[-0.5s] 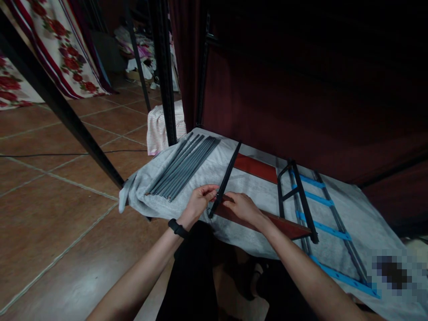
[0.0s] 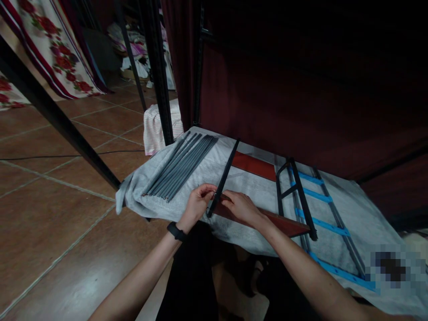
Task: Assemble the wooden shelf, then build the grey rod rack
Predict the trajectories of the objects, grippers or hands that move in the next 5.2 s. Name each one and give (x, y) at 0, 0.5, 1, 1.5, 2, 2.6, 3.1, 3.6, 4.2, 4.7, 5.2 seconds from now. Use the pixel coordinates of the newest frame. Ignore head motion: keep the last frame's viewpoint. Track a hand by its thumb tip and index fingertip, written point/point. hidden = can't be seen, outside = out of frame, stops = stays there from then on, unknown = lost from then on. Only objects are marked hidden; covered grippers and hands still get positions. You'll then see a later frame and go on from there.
left hand: (216, 193)/(217, 190) (217, 194)/(217, 193) (216, 194)/(217, 191) (214, 192)/(213, 192) (215, 193)/(214, 194) (215, 196)/(215, 194) (215, 196)/(216, 195) (216, 195)/(216, 196) (215, 194)/(216, 192) (203, 207)/(207, 207) (204, 210)/(209, 211)
right hand: (225, 202)/(219, 199) (223, 202)/(219, 199) (223, 202)/(219, 199) (223, 201)/(219, 200) (223, 202)/(219, 200) (223, 202)/(219, 200) (223, 201)/(219, 200) (223, 201)/(218, 200) (223, 201)/(218, 199) (221, 201)/(212, 192) (221, 200)/(213, 194)

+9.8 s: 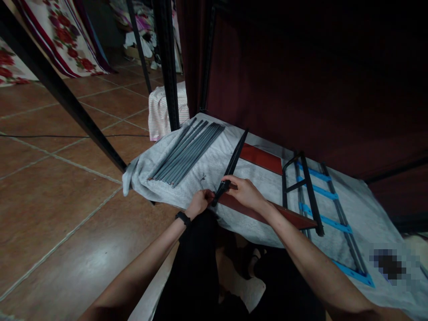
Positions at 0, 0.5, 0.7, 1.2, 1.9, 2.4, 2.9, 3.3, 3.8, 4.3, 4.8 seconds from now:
left hand: (212, 200)/(215, 199) (212, 200)/(214, 199) (211, 200)/(215, 199) (210, 199)/(213, 202) (212, 200)/(215, 203) (212, 200)/(217, 201) (218, 183)/(220, 185) (225, 182)/(219, 188) (223, 184)/(221, 185) (226, 182)/(220, 186) (227, 182)/(222, 187)
right hand: (227, 190)/(220, 182) (227, 190)/(219, 182) (227, 191)/(218, 181) (226, 191)/(218, 182) (226, 192)/(217, 181) (226, 192)/(217, 181) (226, 191)/(218, 178) (232, 192)/(232, 186) (231, 194)/(229, 190) (332, 213)/(325, 210) (327, 222)/(321, 227)

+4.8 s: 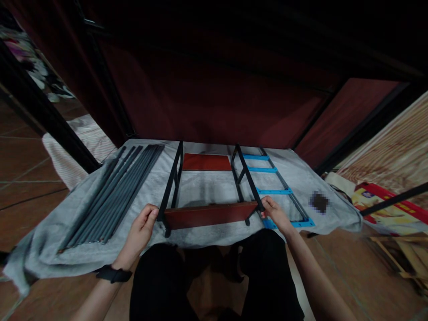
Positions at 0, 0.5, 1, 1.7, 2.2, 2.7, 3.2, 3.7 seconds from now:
left hand: (159, 210)/(158, 217) (159, 211)/(157, 218) (158, 211)/(157, 219) (159, 210)/(155, 220) (157, 212)/(158, 218) (159, 210)/(155, 220) (151, 200)/(156, 208) (168, 158)/(164, 157)
right hand: (261, 200)/(262, 205) (262, 202)/(262, 207) (261, 202)/(263, 211) (261, 203)/(261, 208) (261, 202)/(261, 209) (261, 201)/(261, 208) (264, 191)/(260, 199) (243, 153)/(243, 155)

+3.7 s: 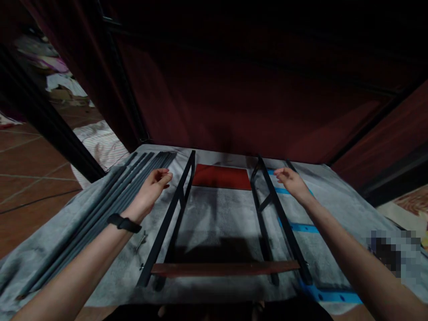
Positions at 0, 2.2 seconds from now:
left hand: (175, 175)/(171, 173) (192, 168)/(194, 161)

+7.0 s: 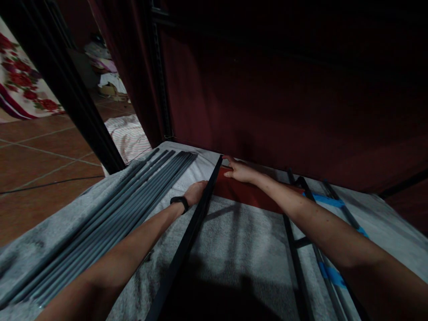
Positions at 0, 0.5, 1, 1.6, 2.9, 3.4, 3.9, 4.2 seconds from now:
wooden shelf with black metal frame: (244, 250) (243, 249) (243, 246) (243, 248) (254, 259) (257, 297) (257, 292) (258, 297)
right hand: (225, 176)/(220, 160) (225, 175)/(218, 165) (225, 177)/(218, 168) (224, 177)/(221, 173) (318, 205)/(312, 210) (337, 227)/(326, 233) (325, 225)/(317, 229) (304, 208)/(301, 196)

